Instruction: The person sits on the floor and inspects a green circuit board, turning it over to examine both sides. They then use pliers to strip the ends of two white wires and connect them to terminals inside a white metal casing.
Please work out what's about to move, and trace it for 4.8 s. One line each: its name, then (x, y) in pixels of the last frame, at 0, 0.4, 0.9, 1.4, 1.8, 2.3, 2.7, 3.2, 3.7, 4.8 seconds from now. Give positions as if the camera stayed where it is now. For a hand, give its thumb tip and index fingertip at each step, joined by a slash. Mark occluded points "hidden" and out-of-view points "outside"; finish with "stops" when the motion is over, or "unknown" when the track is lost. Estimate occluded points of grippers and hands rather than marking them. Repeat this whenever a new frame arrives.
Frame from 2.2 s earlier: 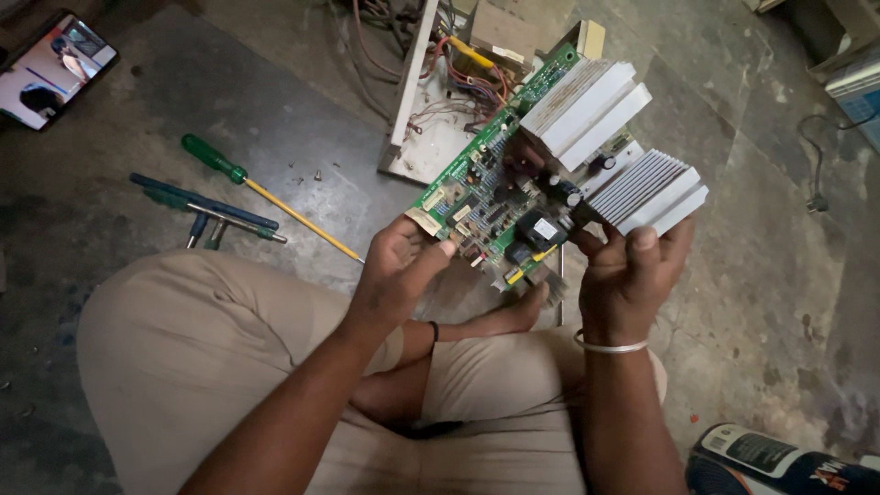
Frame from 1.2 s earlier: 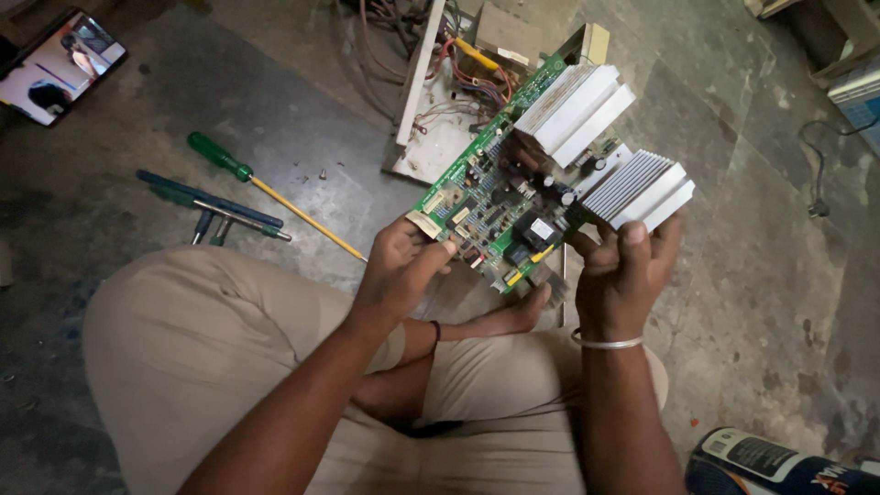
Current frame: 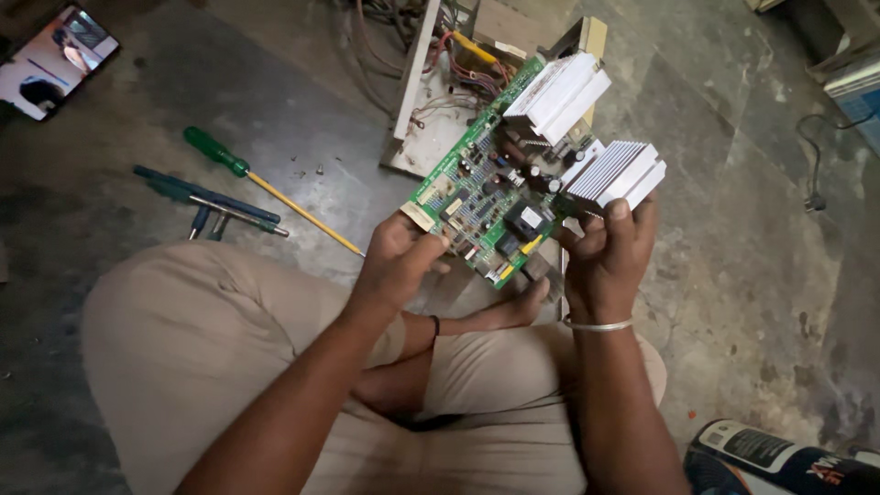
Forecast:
left hand: (440, 238)/(449, 217) (442, 238)/(450, 221) (450, 239)/(456, 216) (444, 238)/(454, 219) (445, 234)/(458, 221) (455, 249)/(462, 216) (458, 250)/(463, 219) (462, 247)/(461, 219) (453, 242)/(456, 223) (439, 226)/(442, 217)
right hand: (621, 201)/(628, 164) (619, 202)/(625, 170) (625, 195)/(618, 169) (604, 195)/(616, 162) (601, 195)/(616, 163) (616, 190)/(605, 174) (614, 190)/(606, 171) (615, 192)/(610, 169) (600, 202)/(617, 170) (578, 213)/(615, 169)

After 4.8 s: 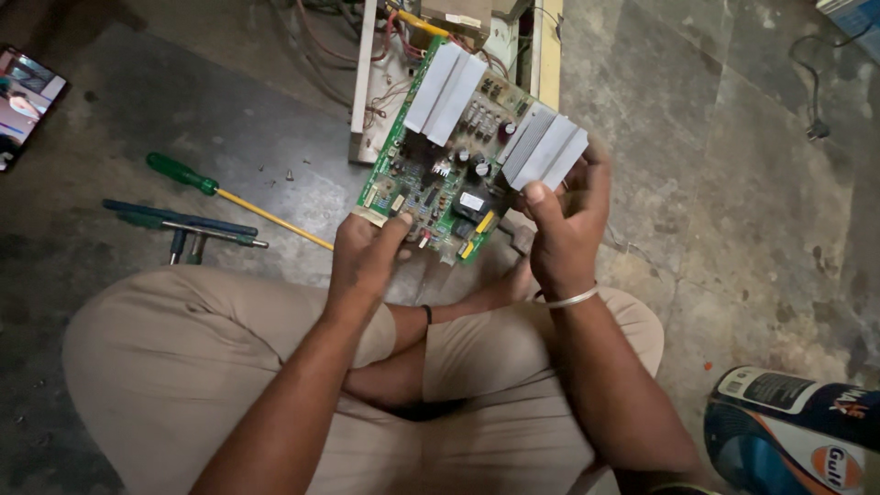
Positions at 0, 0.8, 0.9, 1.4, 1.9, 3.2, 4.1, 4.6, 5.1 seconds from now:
green circuit board with heat sinks: (465, 151) (521, 164) (532, 186) (549, 250) (531, 228) (529, 174) (539, 164) (525, 172) (516, 166)
left hand: (405, 215)/(409, 205) (393, 271)/(402, 219) (408, 283)/(418, 234) (412, 314)/(425, 276) (423, 279)/(427, 273) (431, 217)/(436, 217) (434, 219)/(436, 216) (429, 217)/(427, 218) (424, 214)/(424, 209)
right hand: (537, 183)/(575, 131) (629, 180)/(618, 135) (639, 204)/(629, 148) (673, 298)/(677, 221) (633, 234)/(622, 200) (631, 228)/(610, 228) (606, 186)/(609, 160) (616, 211)/(612, 195) (584, 188)/(595, 162)

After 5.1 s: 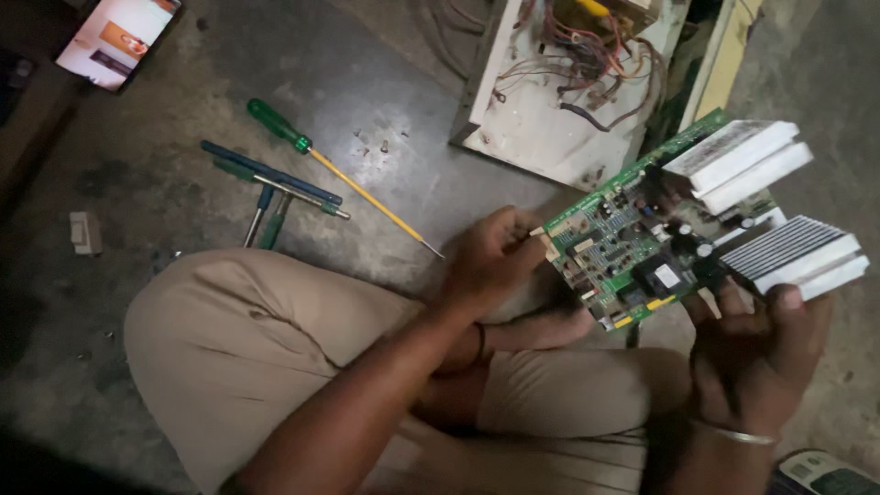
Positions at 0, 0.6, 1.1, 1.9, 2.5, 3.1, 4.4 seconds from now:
green circuit board with heat sinks: (685, 223) (627, 222) (591, 222) (558, 229) (556, 233) (478, 222) (494, 266)
left hand: (545, 242)/(543, 231) (604, 307)/(560, 167) (629, 335)/(485, 169) (620, 323)/(555, 217) (614, 323)/(576, 208) (369, 161)/(424, 107) (374, 158)/(519, 135)
right hand: (788, 293)/(799, 248) (612, 306)/(740, 263) (604, 303)/(709, 277) (554, 317)/(676, 239) (566, 317)/(652, 234) (631, 317)/(680, 255) (646, 309)/(670, 278)

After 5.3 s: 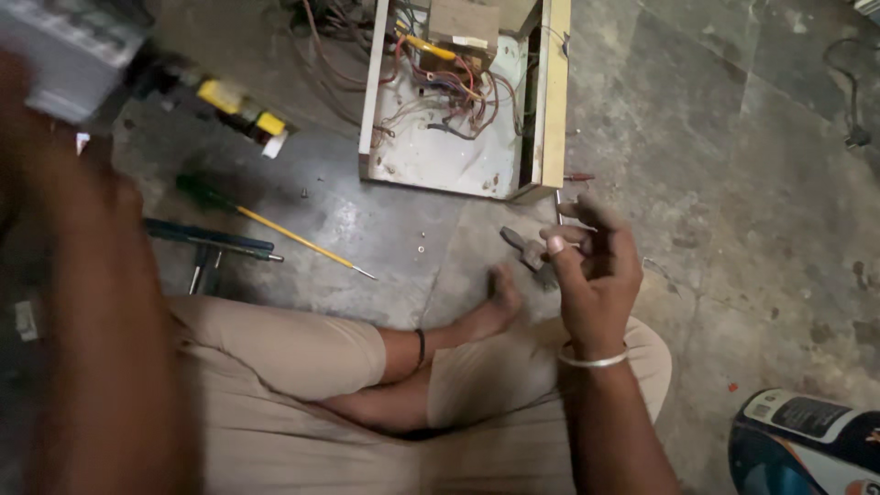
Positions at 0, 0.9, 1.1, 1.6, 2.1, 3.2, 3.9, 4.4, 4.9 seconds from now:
green circuit board with heat sinks: (137, 83) (244, 93) (231, 90) (246, 88) (227, 86) (498, 221) (482, 233) stops
left hand: (55, 87)/(10, 37) (247, 27)/outside (239, 26)/(177, 3) (249, 19)/outside (234, 31)/outside (394, 234)/(404, 230) (436, 296)/(436, 232) (433, 290)/(429, 231) (443, 302)/(433, 235)
right hand: (554, 238)/(586, 198) (545, 202)/(565, 168) (540, 203)/(559, 169) (536, 203)/(555, 169) (537, 199)/(553, 167) (565, 243)/(551, 246) (566, 241)/(545, 225) stops

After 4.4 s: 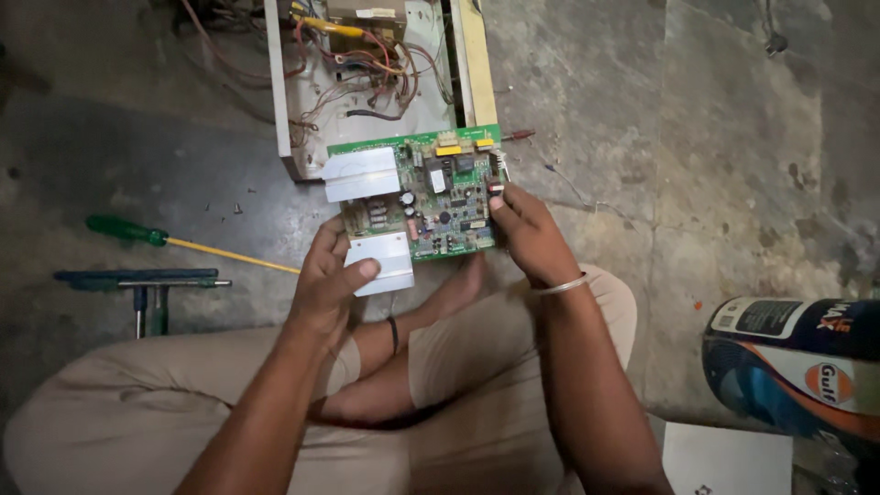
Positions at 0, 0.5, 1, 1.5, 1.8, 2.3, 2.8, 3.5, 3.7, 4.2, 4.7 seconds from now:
green circuit board with heat sinks: (411, 203) (415, 206) (424, 212) (423, 209) (421, 210) (422, 208) (383, 188) (112, 174) (110, 176) (100, 162) (111, 160)
left hand: (373, 266)/(364, 212) (383, 274)/(366, 214) (384, 276)/(365, 224) (383, 276)/(366, 220) (384, 278)/(365, 219) (386, 271)/(366, 217) (323, 239)/(351, 207) (75, 244)/(126, 203) (71, 231)/(133, 199) (99, 225)/(143, 195) (104, 222)/(150, 186)
right hand: (493, 200)/(478, 197) (495, 203)/(480, 192) (476, 211)/(472, 206) (469, 217)/(473, 202) (468, 218)/(472, 202) (466, 218)/(475, 201) (472, 241)/(464, 182) (425, 133)/(433, 98) (414, 154)/(420, 129) (434, 121)/(444, 93) (425, 119)/(439, 97)

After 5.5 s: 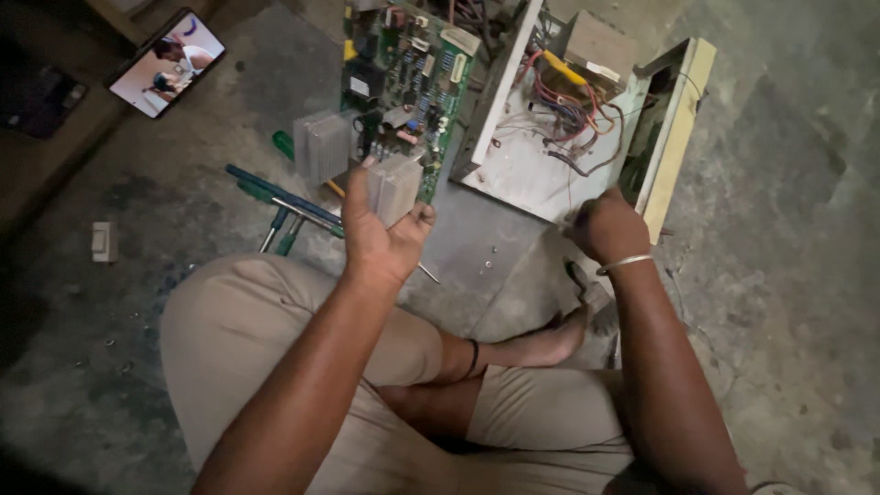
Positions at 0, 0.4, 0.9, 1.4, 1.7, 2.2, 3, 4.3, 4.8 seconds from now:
green circuit board with heat sinks: (392, 110) (391, 113) (392, 112) (399, 110) (414, 106) (419, 99) (421, 93) (422, 91) (419, 103)
left hand: (365, 163)/(387, 161) (365, 166)/(379, 161) (369, 163)/(387, 162) (377, 158)/(390, 155) (387, 158)/(403, 157) (388, 160)/(406, 156) (394, 159)/(407, 156) (398, 157)/(414, 152) (399, 157)/(419, 155)
right hand: (565, 229)/(585, 223) (606, 234)/(614, 235) (555, 239)/(557, 199) (621, 164)/(620, 149) (619, 127)/(606, 132) (614, 119)/(603, 131) (586, 144)/(592, 139) (591, 157)/(590, 170) (589, 184)/(600, 187)

